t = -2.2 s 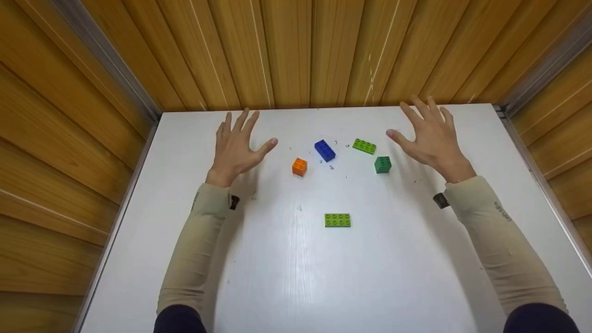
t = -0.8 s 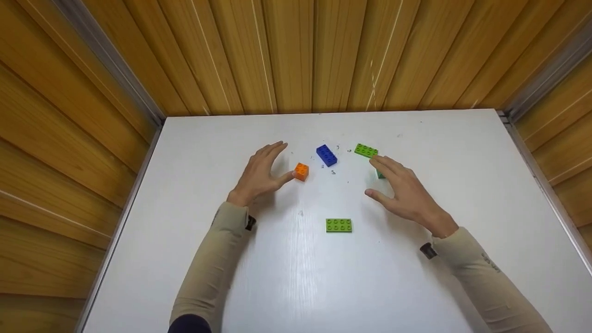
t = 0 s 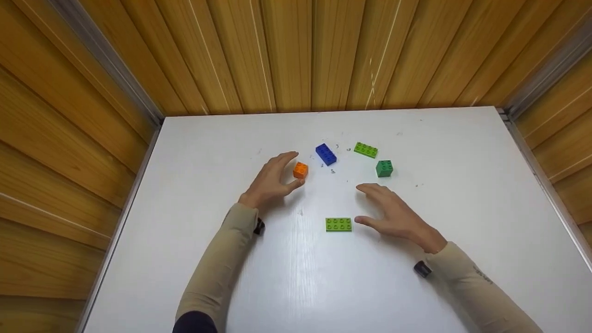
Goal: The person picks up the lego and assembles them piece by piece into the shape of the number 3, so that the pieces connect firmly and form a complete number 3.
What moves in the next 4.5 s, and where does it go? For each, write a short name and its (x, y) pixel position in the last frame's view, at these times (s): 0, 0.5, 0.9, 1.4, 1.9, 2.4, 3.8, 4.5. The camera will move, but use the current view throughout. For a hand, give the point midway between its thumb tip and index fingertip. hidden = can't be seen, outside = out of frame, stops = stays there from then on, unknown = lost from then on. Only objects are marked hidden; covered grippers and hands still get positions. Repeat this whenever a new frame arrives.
orange square brick: (301, 170) (301, 170) (301, 170) (301, 171) (300, 168) (296, 165) (328, 177) (337, 183)
lime green flat plate: (339, 224) (339, 224) (339, 224) (338, 218) (338, 210) (336, 203) stops
left hand: (306, 171) (310, 172) (309, 172) (310, 173) (308, 172) (305, 168) (337, 182) (346, 188)
right hand: (360, 206) (355, 225) (351, 229) (351, 223) (350, 214) (348, 207) stops

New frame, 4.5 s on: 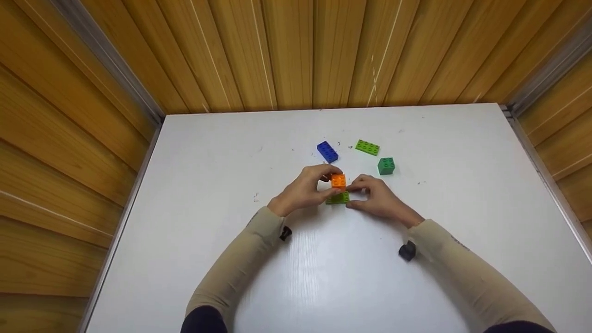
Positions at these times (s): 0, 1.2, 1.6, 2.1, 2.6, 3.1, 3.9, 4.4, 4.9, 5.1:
orange square brick: (339, 181) (343, 188) (344, 191) stops
left hand: (348, 186) (352, 194) (352, 196) (353, 197) (353, 197) (352, 197) (351, 198) (351, 199) (341, 199) (339, 200)

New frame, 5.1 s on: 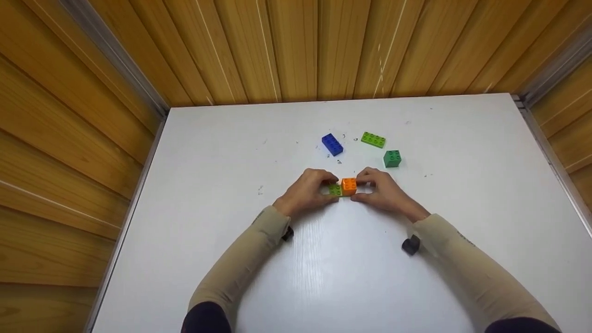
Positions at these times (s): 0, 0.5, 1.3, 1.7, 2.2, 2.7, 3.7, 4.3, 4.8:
left hand: (344, 193) (338, 176) (341, 150) (341, 146) (337, 146) (337, 149) (334, 149) (331, 152) (334, 160)

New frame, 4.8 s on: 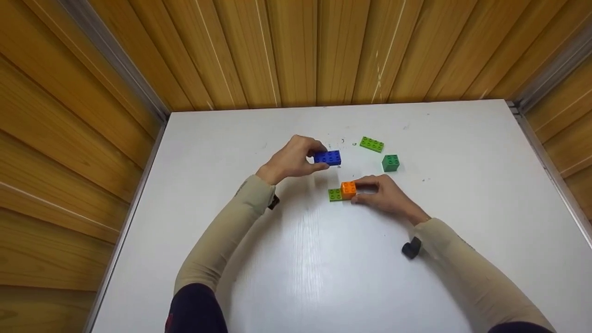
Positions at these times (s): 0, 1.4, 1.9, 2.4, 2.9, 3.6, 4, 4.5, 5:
blue rectangular brick: (327, 158) (339, 172) (340, 181) (343, 183) stops
left hand: (333, 164) (345, 179) (346, 186) (348, 188) (349, 190) stops

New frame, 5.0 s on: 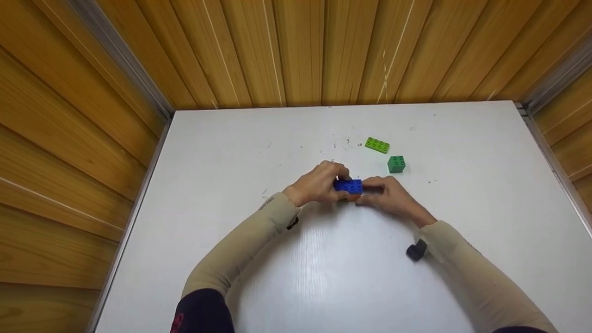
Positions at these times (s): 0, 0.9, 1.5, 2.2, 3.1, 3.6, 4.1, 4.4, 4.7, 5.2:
right hand: (360, 197) (360, 196) (368, 191) (383, 177) (398, 164) (399, 166) (403, 165) (403, 164) (404, 164) (399, 161)

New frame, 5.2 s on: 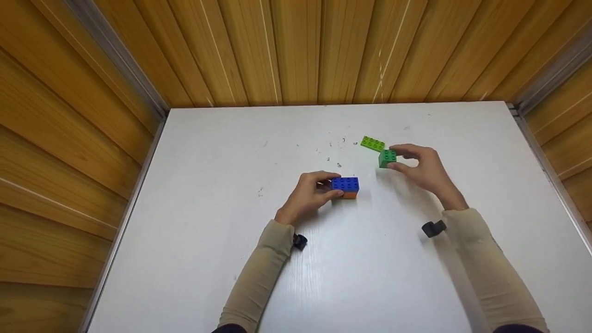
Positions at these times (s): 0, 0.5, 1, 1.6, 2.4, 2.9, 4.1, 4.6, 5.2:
dark green square brick: (387, 158) (377, 165) (366, 170) (358, 173) (353, 177) stops
right hand: (394, 160) (384, 166) (373, 173) (365, 175) (359, 179) stops

